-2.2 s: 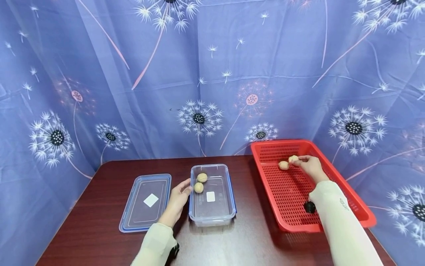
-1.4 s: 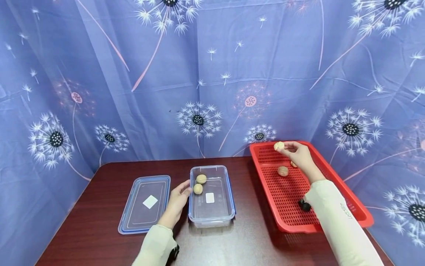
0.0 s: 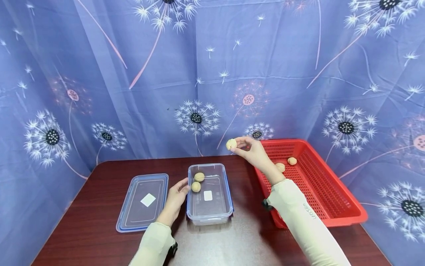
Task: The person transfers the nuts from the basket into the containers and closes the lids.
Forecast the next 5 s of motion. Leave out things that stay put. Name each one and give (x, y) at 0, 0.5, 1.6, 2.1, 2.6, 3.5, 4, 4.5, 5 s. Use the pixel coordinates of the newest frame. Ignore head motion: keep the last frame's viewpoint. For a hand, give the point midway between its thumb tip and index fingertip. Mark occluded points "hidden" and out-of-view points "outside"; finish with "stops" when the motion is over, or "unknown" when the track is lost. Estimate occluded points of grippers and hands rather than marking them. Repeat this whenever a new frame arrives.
walnut: (231, 145) (215, 154) (199, 185) (198, 192) (198, 196) stops
right hand: (235, 146) (219, 155) (203, 186) (202, 192) (201, 194) (205, 175) (213, 151) (233, 140) (256, 140)

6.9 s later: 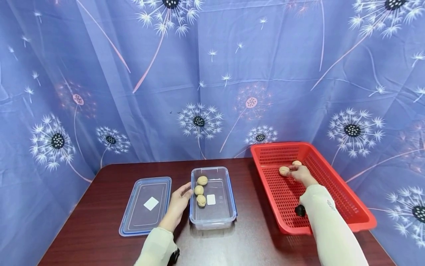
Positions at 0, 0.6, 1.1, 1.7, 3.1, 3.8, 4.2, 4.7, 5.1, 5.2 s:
walnut: (284, 171) (283, 171) (283, 168) (283, 161) (265, 141) (240, 143) (227, 147) (219, 155) (214, 163) (214, 166)
right hand: (290, 171) (289, 171) (287, 170) (288, 163) (270, 142) (245, 144) (233, 148) (224, 157) (220, 165) (219, 167)

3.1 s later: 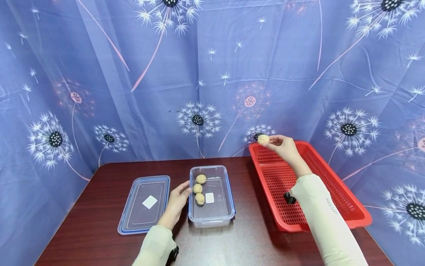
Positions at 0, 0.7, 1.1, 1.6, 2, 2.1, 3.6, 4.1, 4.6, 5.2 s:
walnut: (264, 140) (239, 141) (226, 145) (218, 154) (213, 162) (213, 164) (205, 179) (210, 198) stops
right hand: (268, 141) (244, 143) (232, 147) (223, 155) (218, 164) (218, 166) (209, 179) (209, 175) (212, 162) (233, 142)

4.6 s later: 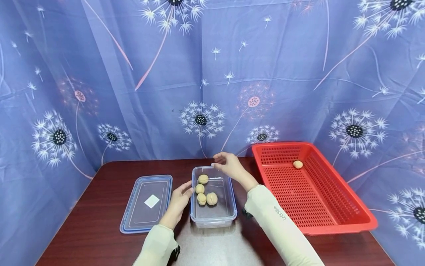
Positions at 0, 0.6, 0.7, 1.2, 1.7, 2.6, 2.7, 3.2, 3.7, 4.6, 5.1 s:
right hand: (215, 162) (236, 142) (241, 140) (263, 137) (288, 138) (303, 159) (303, 161) (298, 166) (297, 166) (296, 166) (300, 160)

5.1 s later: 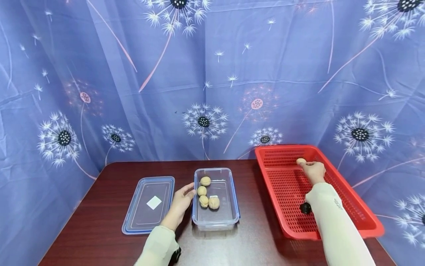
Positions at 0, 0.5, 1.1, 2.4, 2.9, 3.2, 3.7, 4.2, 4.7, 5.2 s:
walnut: (301, 162) (298, 155) (283, 144) (240, 143) (227, 149) (223, 157) (217, 169) (209, 177) (208, 181) (210, 185)
right hand: (304, 163) (301, 156) (287, 146) (244, 145) (231, 152) (227, 159) (221, 171) (212, 178) (212, 183) (214, 187)

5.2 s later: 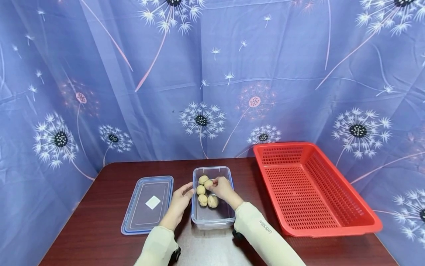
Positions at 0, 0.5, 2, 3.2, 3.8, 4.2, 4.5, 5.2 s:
clear plastic lid with blue rim: (149, 205) (149, 205) (149, 205) (149, 205) (148, 205) (148, 205) (147, 203) (152, 191)
left hand: (195, 187) (195, 187) (182, 178) unknown
right hand: (212, 186) (212, 182) (196, 175) (168, 194) (173, 194) (173, 194) (172, 193) (177, 181)

